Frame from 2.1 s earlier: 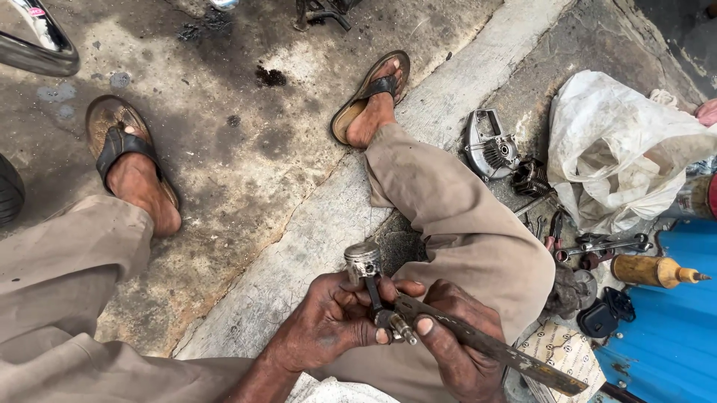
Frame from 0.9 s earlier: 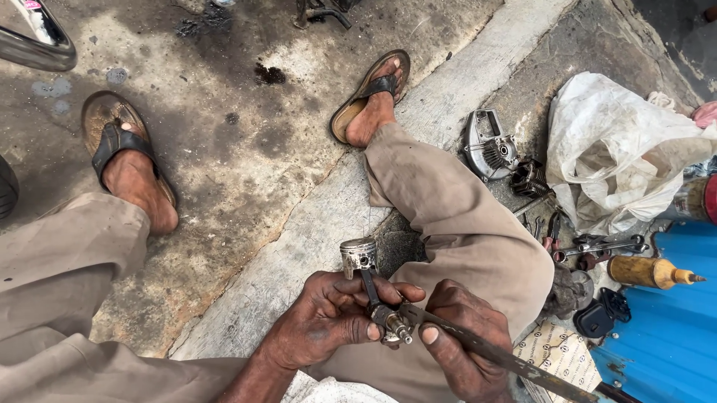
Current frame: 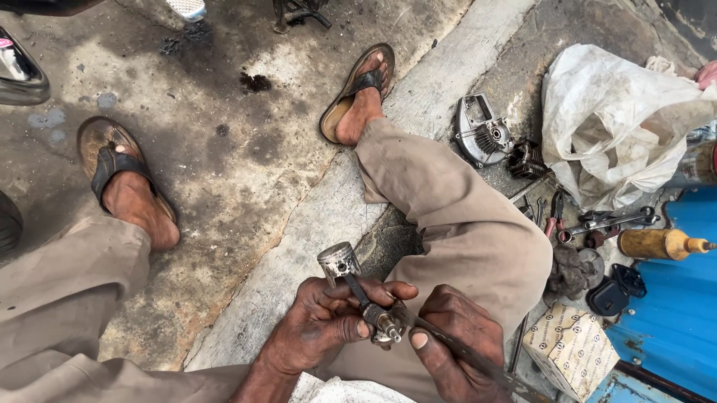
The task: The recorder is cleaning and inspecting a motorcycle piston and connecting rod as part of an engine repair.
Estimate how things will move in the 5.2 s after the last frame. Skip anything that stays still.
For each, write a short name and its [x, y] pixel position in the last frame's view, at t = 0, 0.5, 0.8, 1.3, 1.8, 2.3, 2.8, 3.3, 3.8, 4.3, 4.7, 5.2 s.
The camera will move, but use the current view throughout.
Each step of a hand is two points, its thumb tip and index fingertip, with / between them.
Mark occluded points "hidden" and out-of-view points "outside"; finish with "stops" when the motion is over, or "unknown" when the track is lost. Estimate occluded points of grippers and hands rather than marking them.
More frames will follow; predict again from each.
piston with connecting rod and crankshaft: [358, 292] [351, 270] [337, 262] [340, 262] stops
flat rusty metal blade: [470, 356] [459, 352] [442, 348] [470, 303] [463, 274] [461, 273] [463, 280] [463, 277] [455, 269] stops
left hand: [365, 325]/[383, 297] [345, 287]/[377, 262] [335, 275]/[361, 259] [340, 276]/[363, 255] [344, 275]/[367, 251] [346, 278]/[367, 255] stops
right hand: [415, 329]/[421, 330] [404, 317]/[409, 324] [397, 314]/[396, 318] [418, 287]/[399, 289] [417, 276]/[404, 271] [410, 274]/[399, 269] [407, 277]/[393, 271] [407, 275]/[391, 270] [401, 273]/[384, 271] [401, 273]/[385, 271] [406, 274]/[391, 274] [401, 271]/[385, 270]

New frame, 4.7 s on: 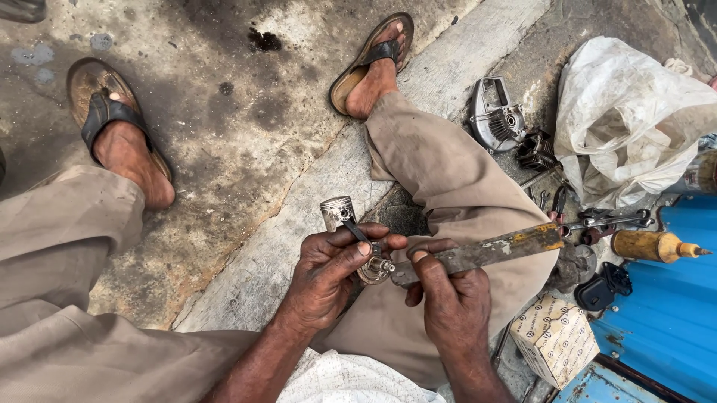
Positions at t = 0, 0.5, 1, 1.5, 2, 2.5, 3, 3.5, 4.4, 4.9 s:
flat rusty metal blade: [476, 254] [476, 250] [470, 250] [458, 248] [452, 251] [462, 229] [452, 229] [456, 230] [441, 241] [446, 247]
right hand: [424, 254]/[407, 253] [420, 251]/[402, 249] [415, 252]/[400, 251] [408, 256]/[399, 256] [409, 260]/[399, 258] [421, 247]/[412, 246] [408, 250]/[399, 250] [415, 250]/[405, 253] [404, 257]/[397, 259] [408, 258]/[405, 235]

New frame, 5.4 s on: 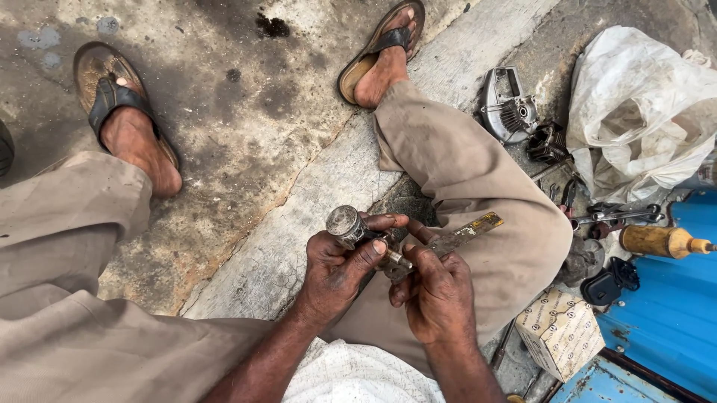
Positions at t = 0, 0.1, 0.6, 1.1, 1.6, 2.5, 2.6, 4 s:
piston with connecting rod and crankshaft: [370, 238] [369, 236] [351, 218] [358, 214] [359, 214] [365, 221] stops
flat rusty metal blade: [447, 242] [441, 246] [445, 246] [460, 257] [464, 252] [474, 240] [462, 237] [463, 237]
left hand: [378, 244]/[392, 228] [378, 243]/[390, 239] [360, 229]/[367, 206] [367, 235]/[376, 200] [370, 240]/[374, 201] [379, 253]/[384, 220] [383, 251]/[386, 222] [383, 251]/[386, 225]
right hand: [417, 250]/[407, 225] [417, 245]/[400, 227] [423, 237]/[410, 221] [411, 259]/[400, 253] [419, 249]/[409, 248] [432, 245]/[426, 236] stops

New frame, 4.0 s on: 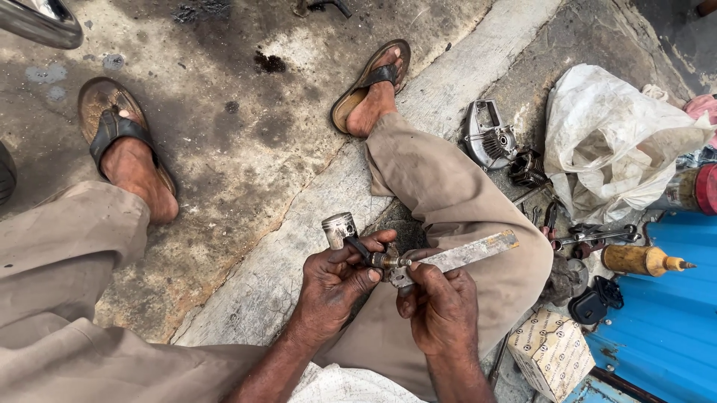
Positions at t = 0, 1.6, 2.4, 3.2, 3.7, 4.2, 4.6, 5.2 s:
piston with connecting rod and crankshaft: [361, 249] [348, 241] [366, 244] [371, 247] stops
flat rusty metal blade: [454, 257] [443, 242] [447, 246] [452, 241] [446, 243] [449, 242] [448, 244] [478, 286]
left hand: [378, 273]/[380, 248] [349, 245]/[370, 234] [364, 262]/[383, 236] [362, 266]/[384, 243] [366, 269]/[389, 248] [367, 270]/[390, 252] [371, 269]/[388, 249] [384, 275]/[390, 248]
right hand: [421, 267]/[416, 262] [413, 242]/[409, 236] [410, 263]/[404, 258] [410, 266]/[403, 265] [404, 272]/[397, 270] [407, 272]/[401, 268] [407, 274]/[402, 268] [440, 279]/[434, 273]

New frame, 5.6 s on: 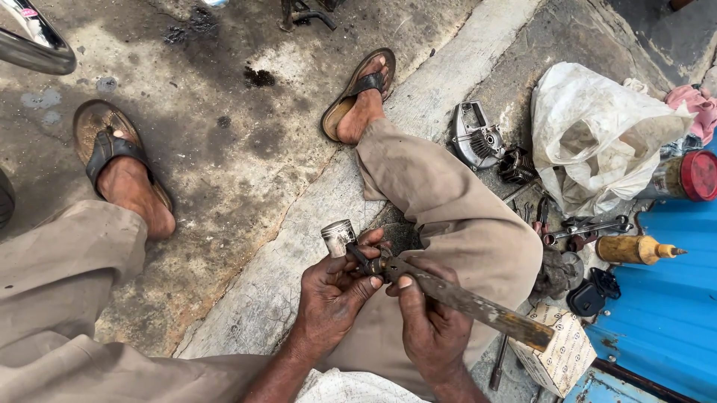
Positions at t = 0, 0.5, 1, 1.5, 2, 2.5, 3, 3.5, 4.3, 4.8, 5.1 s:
flat rusty metal blade: [468, 302] [468, 297] [464, 285] [517, 279] [448, 250] [448, 249] [449, 249] [454, 265] [449, 278] [445, 278] [439, 278]
left hand: [376, 281]/[377, 256] [379, 284]/[382, 260] [379, 287]/[382, 261] [373, 284]/[383, 258] [356, 275]/[377, 260] [357, 265]/[376, 251] [353, 264]/[370, 247] [354, 270]/[373, 254] [344, 264]/[364, 252] stops
right hand: [413, 282]/[414, 263] [409, 286]/[408, 268] [409, 281]/[402, 270] [460, 269]/[458, 252] [404, 278]/[397, 263] [398, 267]/[397, 259] [396, 268]/[391, 261] [389, 287]/[385, 280] [382, 284]/[379, 276] [385, 285]/[379, 270] [385, 292]/[380, 279]

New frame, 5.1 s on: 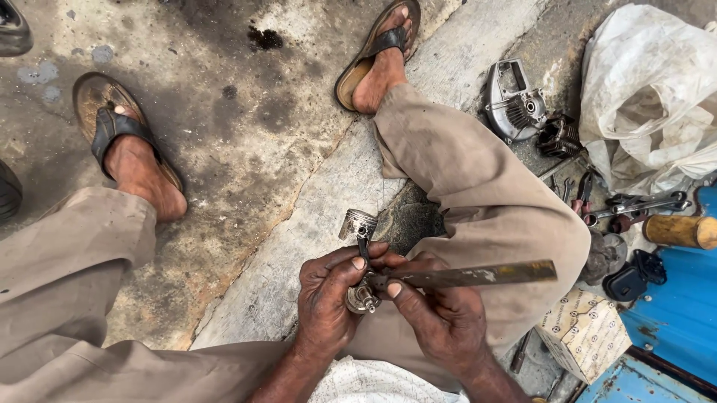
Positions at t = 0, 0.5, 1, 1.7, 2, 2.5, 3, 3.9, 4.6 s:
flat rusty metal blade: [463, 276] [463, 280] [461, 262] [467, 268] [475, 263] [454, 257] [465, 261] [474, 300] [470, 318]
left hand: [359, 260]/[382, 247] [357, 260]/[381, 247] [359, 260]/[383, 249] [365, 259]/[393, 254] [367, 258]/[394, 254] [368, 255]/[397, 257] [370, 256]/[397, 256] [362, 250]/[388, 248] [354, 248]/[380, 244]
right hand: [401, 289]/[395, 276] [395, 289]/[391, 277] [402, 285]/[392, 272] [402, 292]/[396, 285] [412, 281]/[407, 275] [398, 282]/[390, 276] [410, 283]/[402, 276] [413, 287]/[413, 283] [412, 290]/[411, 289]

